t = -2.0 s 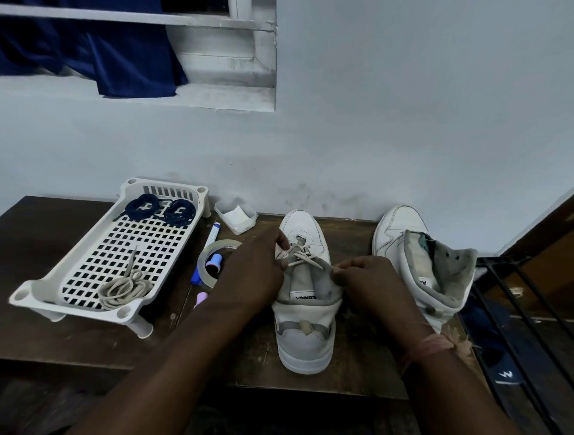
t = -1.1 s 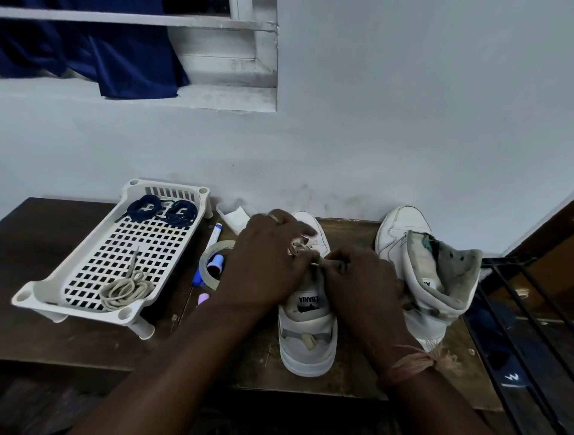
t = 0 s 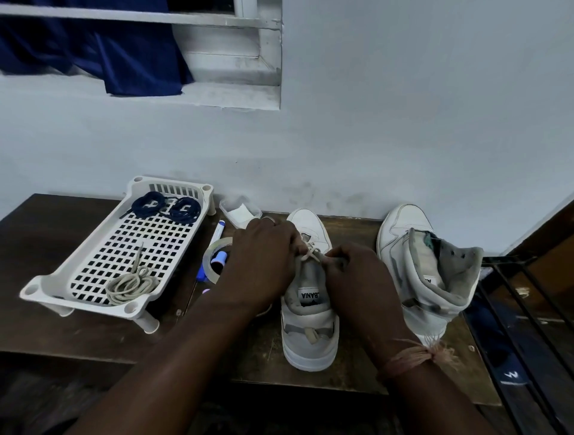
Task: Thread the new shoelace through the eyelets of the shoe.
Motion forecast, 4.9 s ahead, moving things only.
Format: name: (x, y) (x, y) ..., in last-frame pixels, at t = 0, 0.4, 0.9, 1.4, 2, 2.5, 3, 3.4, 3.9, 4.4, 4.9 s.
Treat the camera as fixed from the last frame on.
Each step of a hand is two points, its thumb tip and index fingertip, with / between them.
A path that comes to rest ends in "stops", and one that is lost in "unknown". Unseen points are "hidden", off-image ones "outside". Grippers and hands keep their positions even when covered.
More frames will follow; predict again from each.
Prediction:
white high-top sneaker: (309, 299) (308, 298) (307, 300) (308, 301) (306, 302) (309, 300) (310, 299) (309, 301) (310, 300) (310, 299) (258, 289)
beige shoelace: (309, 253) (275, 246) (259, 247) (298, 244) (303, 247) (300, 255) (317, 254) (304, 249) (317, 249) (308, 249) (275, 259)
left hand: (299, 243)/(296, 249) (244, 186)/(242, 193) (137, 181)/(146, 184) (316, 241)/(298, 248) (291, 258)/(290, 263) (295, 255)/(291, 263) (299, 255)/(295, 262) (301, 256)/(295, 262) (303, 241)/(296, 248) (306, 257)/(307, 238) (250, 243)/(247, 234)
right hand: (326, 258)/(322, 259) (324, 259)/(319, 253) (327, 267)/(302, 254) (309, 260)/(307, 258) (303, 265)/(306, 262) (304, 244)/(314, 235) (362, 206)/(363, 225) (311, 243)/(321, 266) (342, 220)/(350, 224) (325, 256)/(334, 243) (378, 264)/(365, 249)

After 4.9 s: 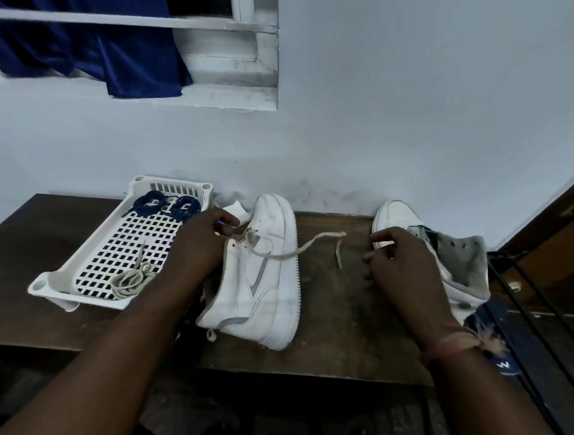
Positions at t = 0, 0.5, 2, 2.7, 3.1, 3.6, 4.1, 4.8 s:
white high-top sneaker: (257, 283) (302, 287) (309, 295) (306, 297) stops
beige shoelace: (274, 254) (302, 237) (312, 247) (312, 241) (305, 245) (301, 242) (304, 250) (256, 249)
left hand: (249, 238)/(246, 230) (290, 251)/(295, 233) (307, 246)/(299, 245) (307, 233)/(313, 240) (282, 237)/(304, 234) (290, 220)/(297, 228) (308, 254)/(301, 252) (209, 176)/(213, 189)
right hand: (372, 257)/(360, 243) (326, 223)/(332, 259) (331, 261)/(328, 256) (322, 253)/(324, 247) (325, 259)/(321, 247) (320, 249)/(322, 239) (314, 248)/(320, 243) (323, 258)/(315, 246)

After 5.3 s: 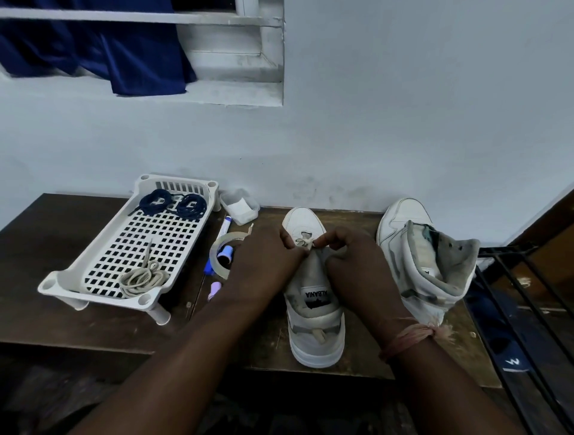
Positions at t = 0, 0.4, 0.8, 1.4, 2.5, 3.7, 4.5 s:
left hand: (310, 244)/(292, 245) (282, 252)/(276, 251) (290, 250)/(287, 245) (294, 247)/(287, 248) (295, 249)/(289, 249) (295, 249)/(289, 249) (301, 210)/(302, 209)
right hand: (334, 261)/(315, 249) (336, 254)/(325, 249) (311, 276)/(300, 250) (304, 253)/(306, 251) (333, 215)/(346, 183) (312, 227)/(316, 240) (310, 241)/(323, 223)

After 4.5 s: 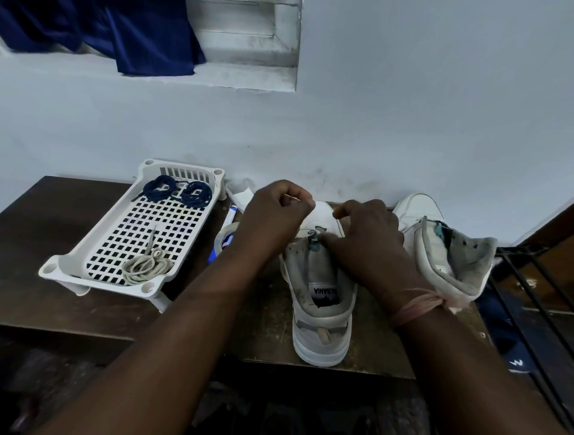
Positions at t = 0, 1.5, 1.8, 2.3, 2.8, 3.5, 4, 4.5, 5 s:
beige shoelace: (312, 231) (323, 226) (338, 235) (306, 212) (330, 231) (333, 233) (279, 223) (271, 258) (310, 232)
left hand: (312, 201)/(313, 200) (292, 211)/(299, 210) (327, 226)/(328, 215) (294, 197)/(297, 185) (329, 217)/(331, 223) (327, 221)/(328, 227) (234, 165)/(235, 166) (302, 194)/(290, 218) (299, 230)/(292, 238)
right hand: (319, 233)/(333, 215) (338, 240)/(333, 234) (339, 243)/(332, 241) (341, 243)/(333, 241) (335, 237)/(333, 235) (337, 240)/(334, 234) (338, 241)/(333, 236) (316, 242)/(316, 242) (332, 244)/(330, 225)

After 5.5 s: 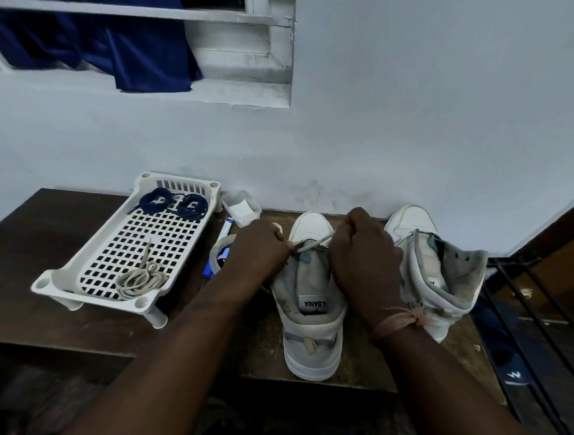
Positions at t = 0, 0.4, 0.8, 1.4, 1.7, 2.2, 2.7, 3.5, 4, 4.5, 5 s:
beige shoelace: (316, 243) (299, 246) (301, 250) (328, 247) (305, 252) (325, 243) (331, 245) (338, 231) (327, 245) (358, 229) (347, 222)
left hand: (292, 244)/(283, 252) (292, 246)/(281, 252) (292, 245)/(284, 249) (292, 245)/(282, 251) (290, 246)/(282, 252) (304, 246)/(294, 253) (292, 250)/(288, 253) (293, 251)/(290, 260) (298, 249)/(288, 260) (294, 248)/(281, 264) (294, 249)/(280, 264)
right hand: (349, 229)/(343, 229) (310, 246)/(311, 251) (305, 240)/(315, 226) (367, 181)/(366, 195) (308, 249)/(316, 253) (325, 241)/(330, 258) (328, 234)/(337, 245) (340, 214)/(339, 223) (332, 236)/(335, 256) (373, 170)/(372, 195) (352, 202)/(347, 220)

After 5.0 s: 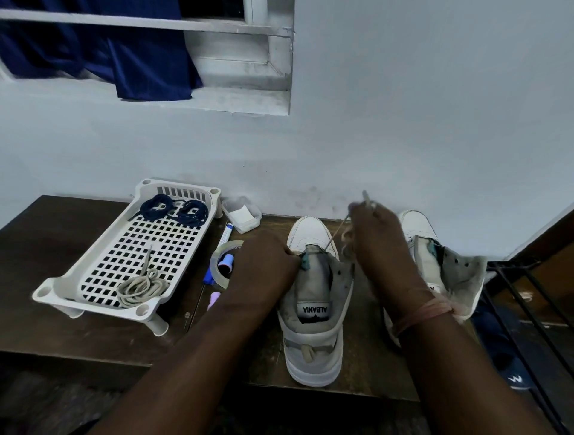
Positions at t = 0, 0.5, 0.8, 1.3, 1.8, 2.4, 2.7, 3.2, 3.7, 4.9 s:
beige shoelace: (347, 229) (346, 239) (360, 220) (357, 217) (365, 212) (316, 215) (299, 214) (336, 231) (329, 225) (303, 209)
left hand: (294, 255)/(281, 270) (296, 253)/(284, 269) (294, 255)/(278, 268) (302, 241)/(301, 239) (289, 200)/(307, 213) (304, 217)/(314, 228) (306, 206)/(328, 187) (320, 233)/(344, 242) (325, 227)/(354, 223) (291, 187)/(321, 173)
right hand: (351, 208)/(347, 226) (329, 242)/(337, 259) (373, 188)/(362, 214) (344, 188)/(344, 220) (339, 206)/(351, 211) (333, 202)/(325, 215) (329, 231)/(320, 243) (333, 231)/(335, 239) (363, 211)/(352, 220) (317, 240)/(323, 259)

